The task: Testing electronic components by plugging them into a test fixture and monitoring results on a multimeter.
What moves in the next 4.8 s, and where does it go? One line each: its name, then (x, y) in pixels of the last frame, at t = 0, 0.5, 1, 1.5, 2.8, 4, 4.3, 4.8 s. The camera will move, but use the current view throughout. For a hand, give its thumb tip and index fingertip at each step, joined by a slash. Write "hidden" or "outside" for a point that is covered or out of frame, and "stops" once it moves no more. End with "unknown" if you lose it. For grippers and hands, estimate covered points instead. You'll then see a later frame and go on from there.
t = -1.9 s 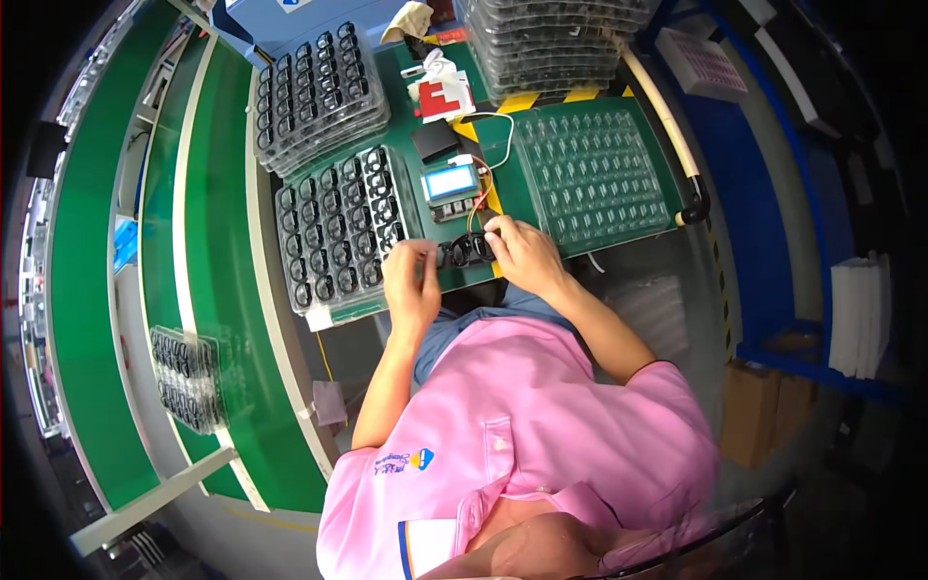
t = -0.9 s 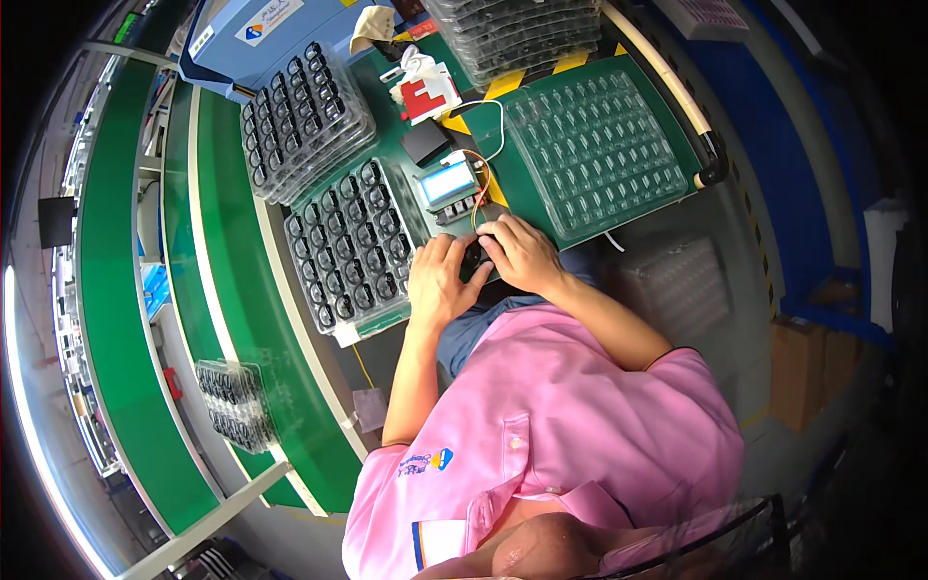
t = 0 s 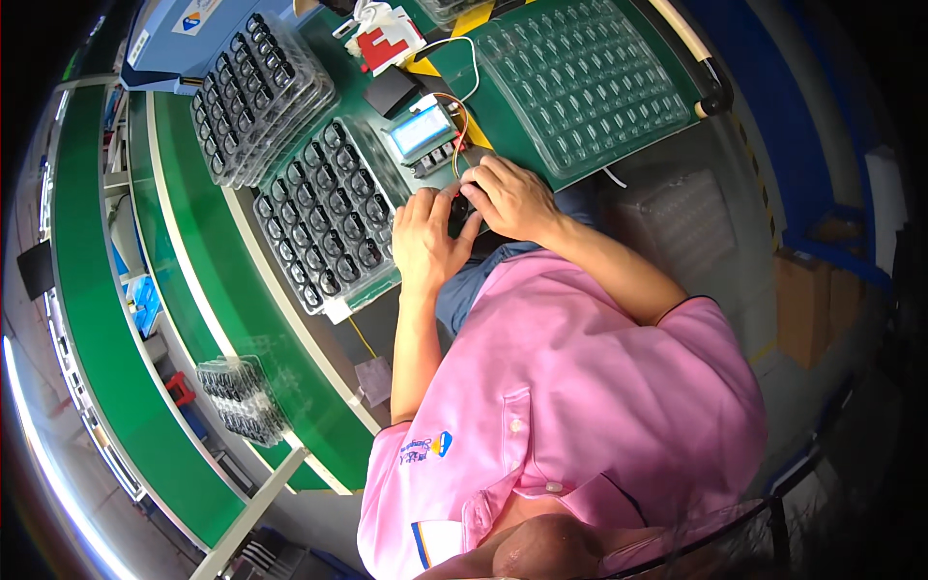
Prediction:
black ear-hook earbud: (457, 212) (452, 206) (435, 189) (451, 93) (503, 45) stops
black ear-hook earbud: (467, 200) (471, 190) (506, 52) (524, 39) (526, 39) stops
black ear-hook earbud: hidden hidden hidden hidden (361, 236) (420, 192) stops
left hand: (475, 216)/(456, 185) (471, 217)/(454, 200) (432, 206)/(423, 181) (438, 108)/(430, 90) (363, 224)/(361, 211) (413, 197)/(409, 185) stops
right hand: (468, 190)/(470, 180) (466, 198)/(474, 179) (504, 60)/(503, 46) (519, 41)/(512, 35) (536, 30)/(530, 32) (543, 29)/(532, 31) (545, 28)/(535, 30) outside

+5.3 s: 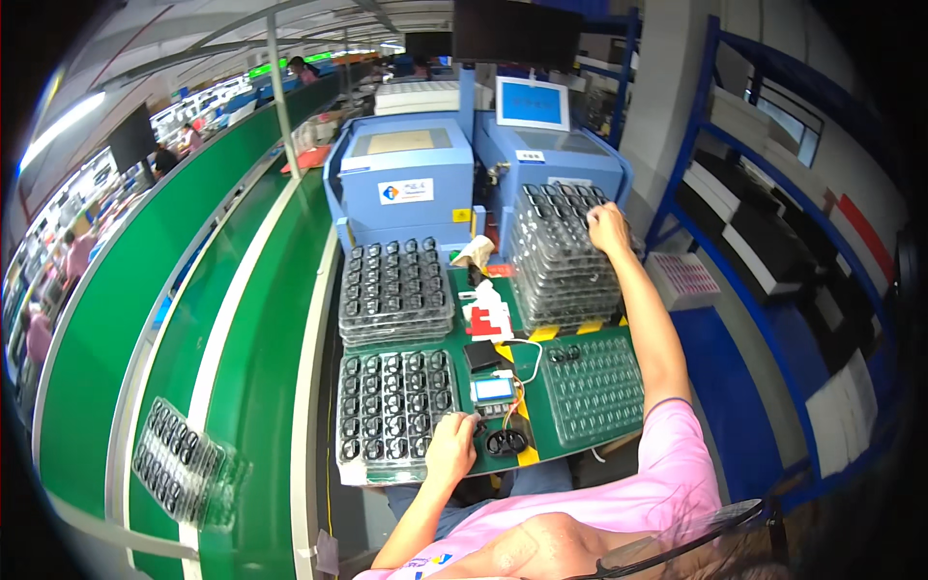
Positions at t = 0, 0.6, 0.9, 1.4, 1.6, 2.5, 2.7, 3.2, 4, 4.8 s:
black ear-hook earbud: (478, 425) (478, 430) (478, 427) (492, 438) (495, 437) (493, 443) (493, 443) (494, 443) (498, 422) (554, 370)
black ear-hook earbud: (592, 217) (577, 319) (545, 408) (509, 437) (507, 437) (503, 440) (503, 440) (503, 441) (581, 362) (575, 371)
left hand: (470, 429)/(476, 417) (468, 427)/(473, 419) (463, 425)/(467, 421) (476, 441)/(481, 434) (482, 437)/(486, 426) (498, 457)/(493, 431) (498, 457)/(494, 430) (498, 457)/(495, 430) (489, 433)/(493, 415) (546, 381)/(552, 367)
right hand: (589, 217)/(590, 215) (580, 317)/(579, 312) (550, 404)/(548, 400) (513, 433)/(512, 427) (511, 435)/(510, 429) (506, 436)/(505, 431) (506, 436)/(505, 432) (506, 436)/(506, 433) (571, 367)/(574, 359) (567, 375)/(566, 368)

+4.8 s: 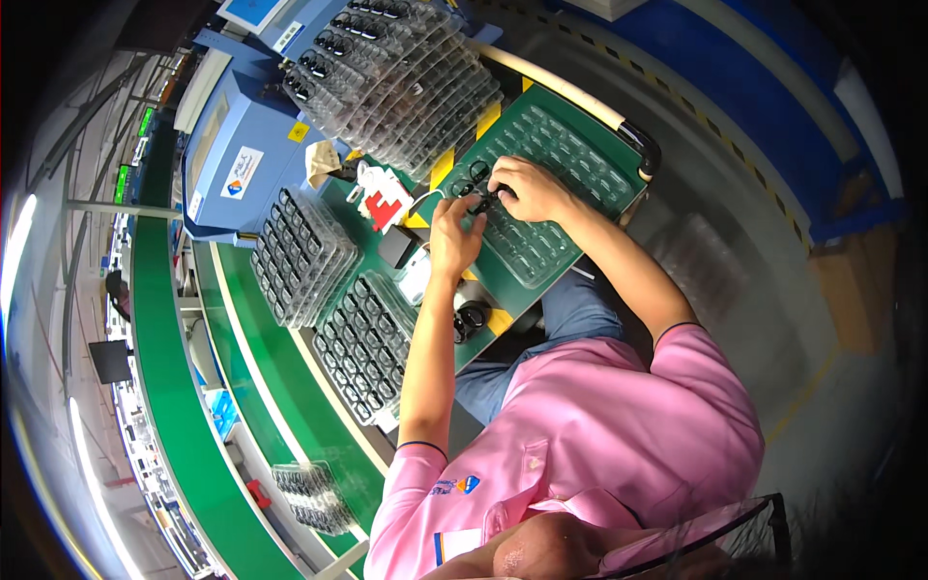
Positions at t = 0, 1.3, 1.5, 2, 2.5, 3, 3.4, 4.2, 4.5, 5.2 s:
black ear-hook earbud: hidden (407, 325) (421, 329) (421, 328) (421, 326) (427, 330) (450, 327) stops
black ear-hook earbud: hidden hidden hidden hidden (382, 5) (440, 259) (476, 306) (469, 316) stops
left hand: (482, 217)/(478, 198) (407, 323)/(402, 314) (422, 326)/(417, 317) (421, 327)/(418, 319) (420, 327)/(418, 319) (425, 330)/(421, 321) (450, 329)/(448, 319) (478, 333)/(456, 313) stops
right hand: (503, 192)/(496, 187) (517, 178)/(509, 173) (512, 172)/(501, 167) outside (387, 3)/outside (446, 254)/(444, 246) (479, 300)/(473, 290) (470, 313)/(469, 303) stops

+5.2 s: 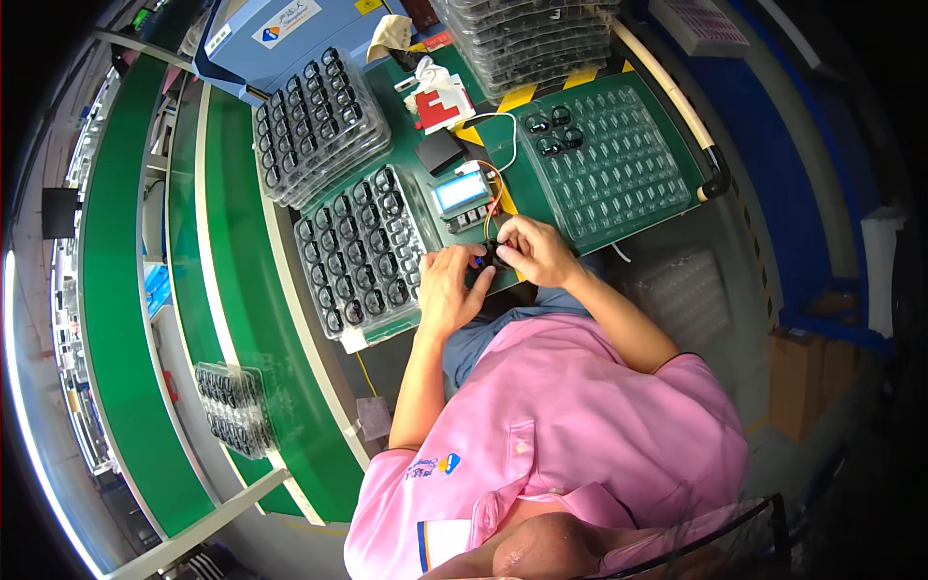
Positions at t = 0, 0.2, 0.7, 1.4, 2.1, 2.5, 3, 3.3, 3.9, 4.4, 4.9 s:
black ear-hook earbud: (477, 261) (474, 260) (458, 297) (481, 325) (498, 239) (548, 176) (553, 177) (562, 172) stops
black ear-hook earbud: (494, 252) (510, 239) (529, 297) (527, 321) (586, 162) stops
black ear-hook earbud: hidden hidden hidden hidden hidden hidden hidden hidden hidden (389, 205) (425, 220)
left hand: (490, 273)/(481, 252) (470, 264)/(463, 243) (438, 314)/(436, 275) (461, 336)/(467, 299) (492, 248)/(489, 224) (541, 186)/(544, 166) (551, 184)/(556, 165) (515, 193)/(516, 178) (366, 239)/(364, 234) (386, 208)/(384, 195) (416, 220)/(414, 214)
right hand: (502, 251)/(504, 241) (517, 236)/(512, 228) (559, 279)/(537, 265) (562, 306)/(538, 287) (582, 168)/(581, 154) (585, 172)/(577, 165) (576, 172)/(569, 165) (576, 173)/(570, 165) (586, 168)/(578, 159) (590, 165)/(583, 155) (592, 161)/(587, 155)

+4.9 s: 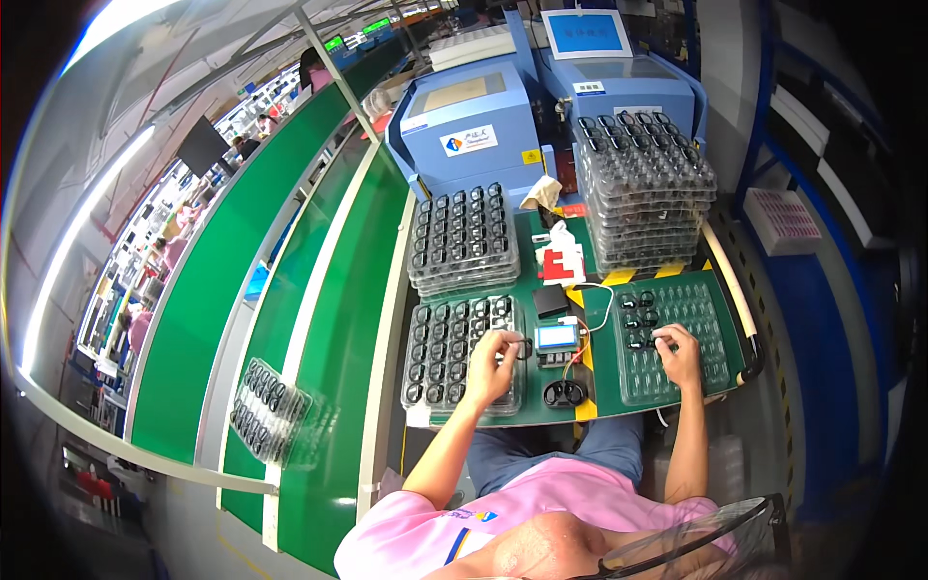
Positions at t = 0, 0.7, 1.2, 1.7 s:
black ear-hook earbud: (522, 348) (539, 376) stops
black ear-hook earbud: hidden hidden (690, 150) (647, 200)
left hand: (515, 345)/(516, 340) (532, 372)/(535, 367) stops
right hand: (660, 341)/(657, 335) (690, 242)/(688, 230) (695, 156)/(691, 148) (656, 200)/(658, 193)

